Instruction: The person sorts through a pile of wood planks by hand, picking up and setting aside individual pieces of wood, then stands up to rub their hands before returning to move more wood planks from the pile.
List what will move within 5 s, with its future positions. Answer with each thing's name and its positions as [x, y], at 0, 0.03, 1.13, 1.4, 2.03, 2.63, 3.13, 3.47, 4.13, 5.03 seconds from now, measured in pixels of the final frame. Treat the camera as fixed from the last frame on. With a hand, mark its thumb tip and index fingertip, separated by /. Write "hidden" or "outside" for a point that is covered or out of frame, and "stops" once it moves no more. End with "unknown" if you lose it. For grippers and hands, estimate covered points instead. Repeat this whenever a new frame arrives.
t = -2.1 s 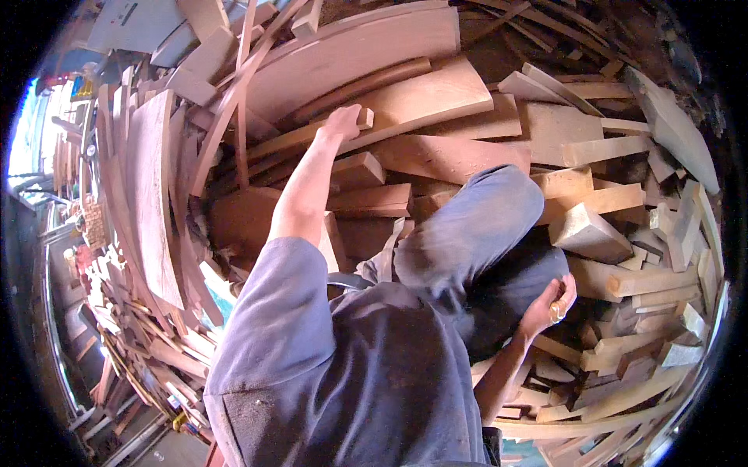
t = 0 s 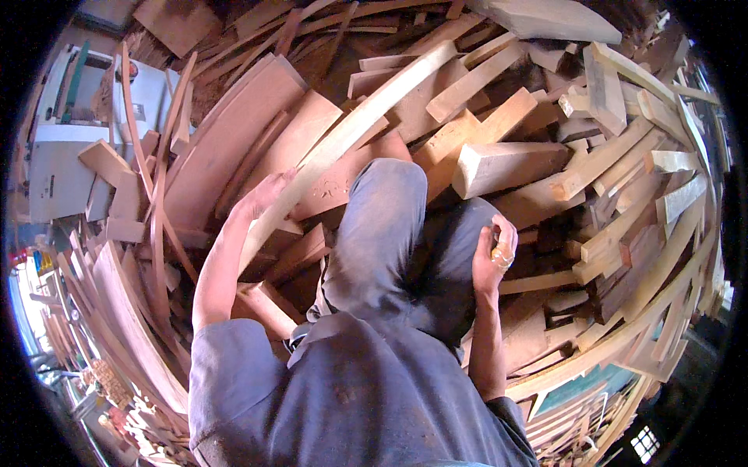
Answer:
wide thick pale plank: [288, 146] [288, 146] [288, 146] [288, 146] [288, 146] [287, 158] [285, 146] [286, 142] [321, 128] [335, 135]

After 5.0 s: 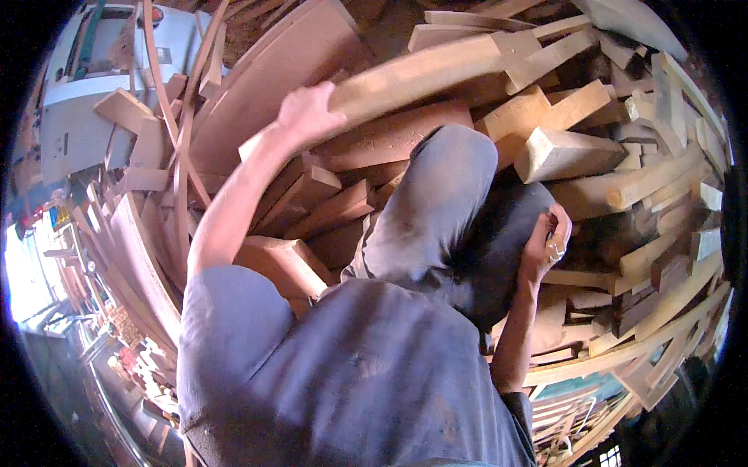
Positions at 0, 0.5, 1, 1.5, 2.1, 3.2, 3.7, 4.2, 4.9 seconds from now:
wide thick pale plank: [392, 88] [391, 127] [388, 125] [389, 126] [392, 126] [398, 122] [361, 91] hidden hidden
left hand: [342, 115]/[329, 97] [360, 145]/[320, 126] [291, 111]/[283, 134] [329, 126]/[318, 134] [346, 136]/[371, 79] [367, 154]/[372, 133] [319, 110]/[326, 83] unknown
right hand: [548, 215]/[554, 204] [549, 219]/[558, 208] [548, 219]/[556, 207] [548, 218]/[556, 207] [546, 219]/[555, 208] [540, 220]/[553, 210] [533, 211]/[549, 204] [521, 214]/[533, 205] [548, 221]/[556, 210]

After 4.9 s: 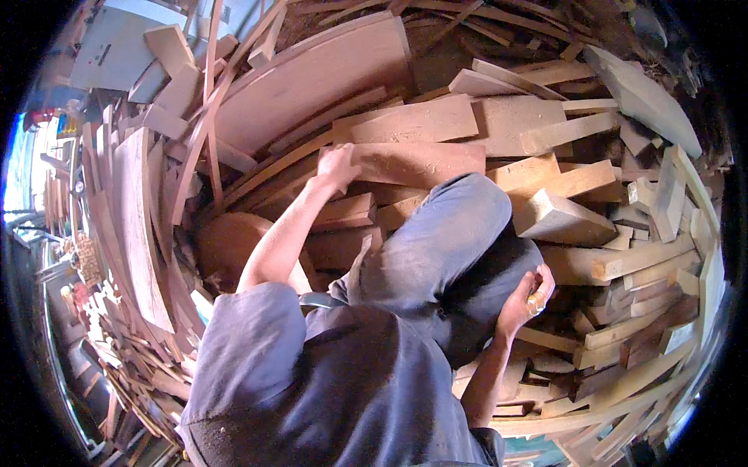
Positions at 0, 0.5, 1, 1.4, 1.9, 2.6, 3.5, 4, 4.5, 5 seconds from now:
narrow reddish wood stick: [327, 118] [332, 114] [333, 109] [376, 112] [429, 112] hidden hidden hidden hidden hidden
flat reddish board: [411, 163] [411, 163] [411, 163] [411, 163] [411, 163] hidden [403, 163] [403, 89] [372, 90] [421, 103]
left hand: [357, 166]/[352, 154] [312, 132]/[313, 125] [314, 124]/[308, 118] [357, 115]/[361, 115] [407, 97]/[409, 95] [611, 220]/[620, 190] [377, 189]/[390, 151] [387, 132]/[368, 88] [330, 49]/[397, 51] [429, 54]/[450, 73]
right hand: [530, 274]/[541, 265] [532, 280]/[540, 272] [531, 275]/[542, 267] [525, 270]/[537, 261] [517, 267]/[531, 262] [518, 264]/[533, 261] [530, 274]/[539, 266] [527, 272]/[540, 262] [527, 271]/[539, 262] [516, 260]/[530, 256]

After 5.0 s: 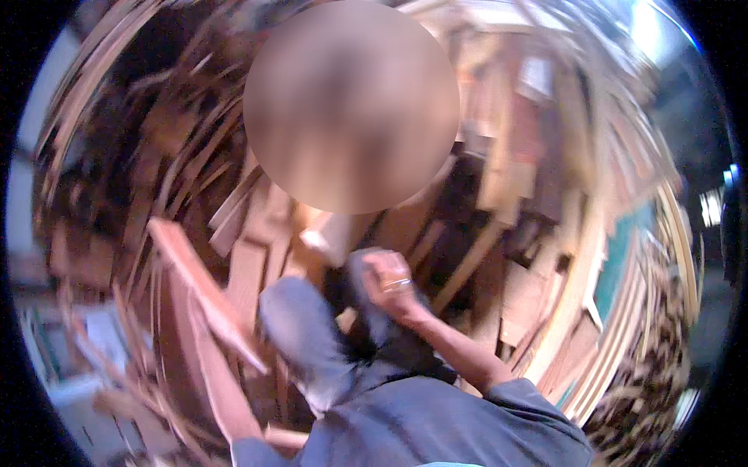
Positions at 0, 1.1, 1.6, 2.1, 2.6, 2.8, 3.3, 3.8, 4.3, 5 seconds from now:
short wood block with dark knot: [244, 286] [244, 286] [243, 284] [233, 300] [231, 295] [233, 295] [240, 259] [261, 251] [289, 258] [262, 289]
left hand: [181, 265]/[206, 250] [256, 341]/[240, 338] [265, 325]/[240, 302] [228, 325]/[257, 311] [224, 329]/[246, 312] [228, 330]/[250, 313] [267, 318]/[234, 304] [250, 312]/[236, 303] [236, 301]/[236, 295] [229, 284]/[254, 266]
right hand: [369, 269]/[368, 257] [393, 255]/[389, 245] [393, 256]/[388, 244] [389, 258]/[386, 247] [391, 261]/[386, 248] [391, 261]/[386, 249] [391, 259]/[387, 248] [378, 241]/[379, 228] [332, 219]/[327, 192] [303, 359]/[285, 347]

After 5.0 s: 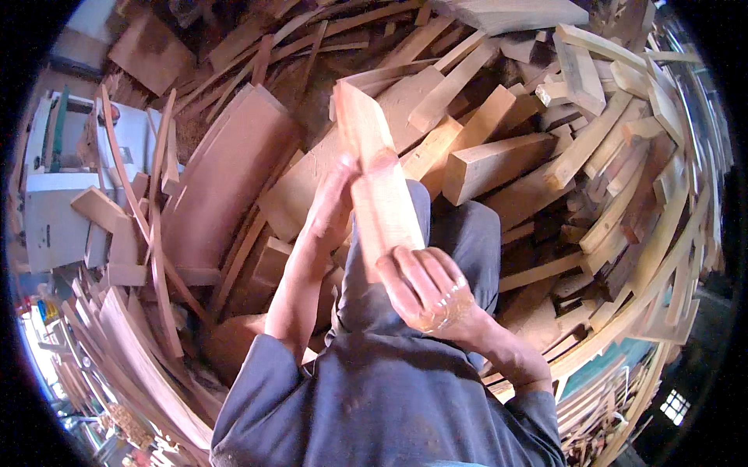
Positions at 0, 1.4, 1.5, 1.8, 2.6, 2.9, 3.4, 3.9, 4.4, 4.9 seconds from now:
short wood block with dark knot: [376, 181] outside outside outside hidden hidden hidden hidden hidden hidden
long wide plank with bark edge: [327, 163] [327, 163] [327, 163] [327, 163] [327, 163] [341, 141] [354, 145] [338, 145] [315, 160] [284, 195]
left hand: [348, 155]/[373, 152] outside outside [333, 164]/[317, 140] [314, 195]/[297, 166] [320, 185]/[303, 152] [314, 200]/[297, 184] [300, 181]/[287, 163] [267, 198]/[251, 182] [229, 250]/[231, 244]
right hand: [395, 279]/[390, 258] [462, 254]/[471, 240] [463, 254]/[472, 240] [476, 249]/[481, 240] [490, 241]/[499, 230] [487, 239]/[494, 229] stops

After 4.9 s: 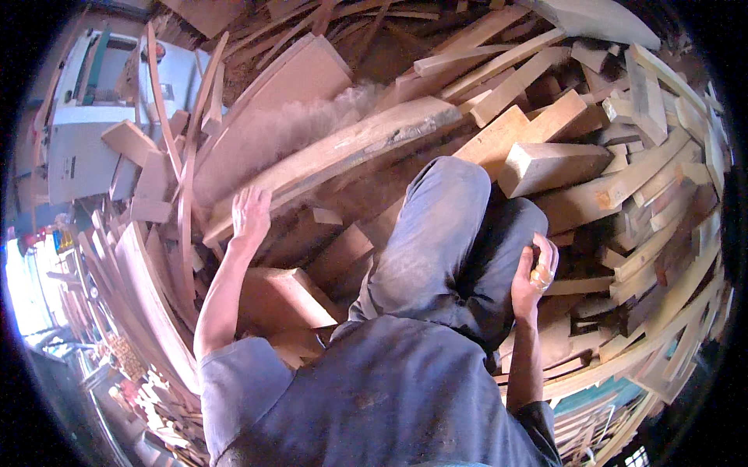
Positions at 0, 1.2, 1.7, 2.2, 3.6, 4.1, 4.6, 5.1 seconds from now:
long wide plank with bark edge: [333, 154] [373, 155] [382, 118] [390, 124] stops
left hand: [263, 201]/[267, 196] [331, 206]/[327, 198] [324, 184]/[311, 167] [392, 197]/[395, 190] [385, 229]/[386, 223] [382, 206]/[382, 201] [397, 213]/[396, 208] [376, 182]/[373, 176]

